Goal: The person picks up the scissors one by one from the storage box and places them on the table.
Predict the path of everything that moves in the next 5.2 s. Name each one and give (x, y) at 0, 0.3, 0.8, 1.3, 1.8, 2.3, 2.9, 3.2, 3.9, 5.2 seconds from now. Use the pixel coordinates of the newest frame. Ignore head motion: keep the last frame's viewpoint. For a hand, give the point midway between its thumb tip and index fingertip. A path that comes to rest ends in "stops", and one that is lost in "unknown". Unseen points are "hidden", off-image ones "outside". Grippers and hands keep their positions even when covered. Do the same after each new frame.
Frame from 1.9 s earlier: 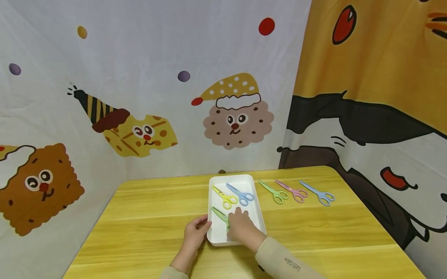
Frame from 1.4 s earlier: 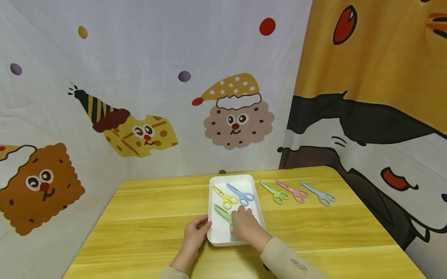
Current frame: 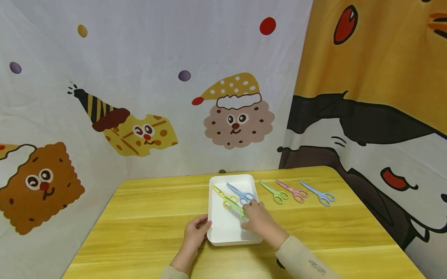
green scissors: (238, 208) (242, 207) (250, 205) (256, 202) (264, 203) (271, 205) (276, 209) (278, 211) (280, 216) (280, 216)
right hand: (243, 218) (247, 216) (254, 213) (261, 212) (271, 212) (277, 213) (281, 217) (284, 219) (287, 223) (287, 227)

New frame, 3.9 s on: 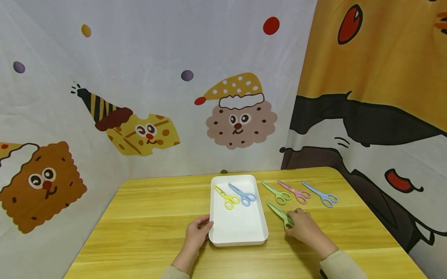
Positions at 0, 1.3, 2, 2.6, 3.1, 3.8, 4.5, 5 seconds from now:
right hand: (289, 225) (289, 228) (289, 228) (288, 227) (279, 210) (260, 204) (240, 197) (229, 193)

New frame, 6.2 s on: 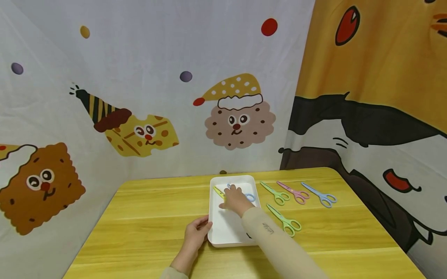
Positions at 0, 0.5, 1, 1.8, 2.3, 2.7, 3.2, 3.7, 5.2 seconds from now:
yellow scissors: (223, 195) (223, 197) (223, 196) (224, 197) (225, 197) (228, 195) (233, 194) (242, 195) (266, 196)
right hand: (223, 200) (224, 204) (228, 206) (229, 206) (230, 206) (234, 204) (239, 204) (247, 202) (272, 203)

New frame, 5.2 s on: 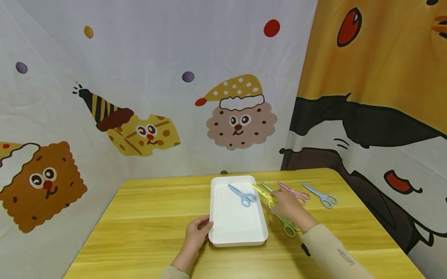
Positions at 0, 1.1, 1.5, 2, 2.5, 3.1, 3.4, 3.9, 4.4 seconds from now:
yellow scissors: (267, 196) (282, 200) (287, 203) (294, 206) (302, 210) (307, 213) (309, 216) stops
right hand: (273, 203) (288, 208) (293, 211) (301, 215) (309, 218) (315, 222) (318, 224) stops

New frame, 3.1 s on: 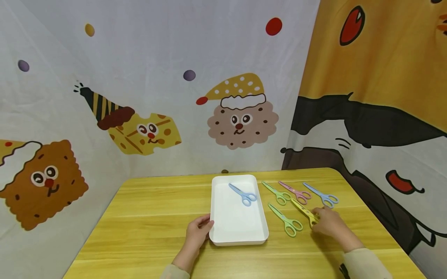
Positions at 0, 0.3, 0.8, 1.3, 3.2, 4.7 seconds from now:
right hand: (316, 222) (319, 223) (320, 225) (320, 225) (318, 225) (273, 199)

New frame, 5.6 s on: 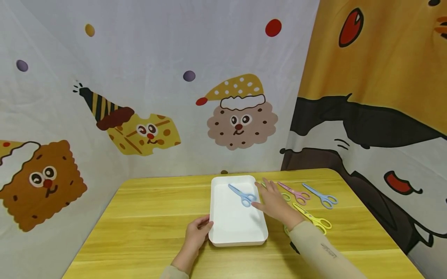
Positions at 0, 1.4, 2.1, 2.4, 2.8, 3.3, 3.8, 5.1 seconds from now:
right hand: (256, 194) (239, 196) (242, 200) (245, 204) (244, 205) (242, 203) (241, 205) (249, 202)

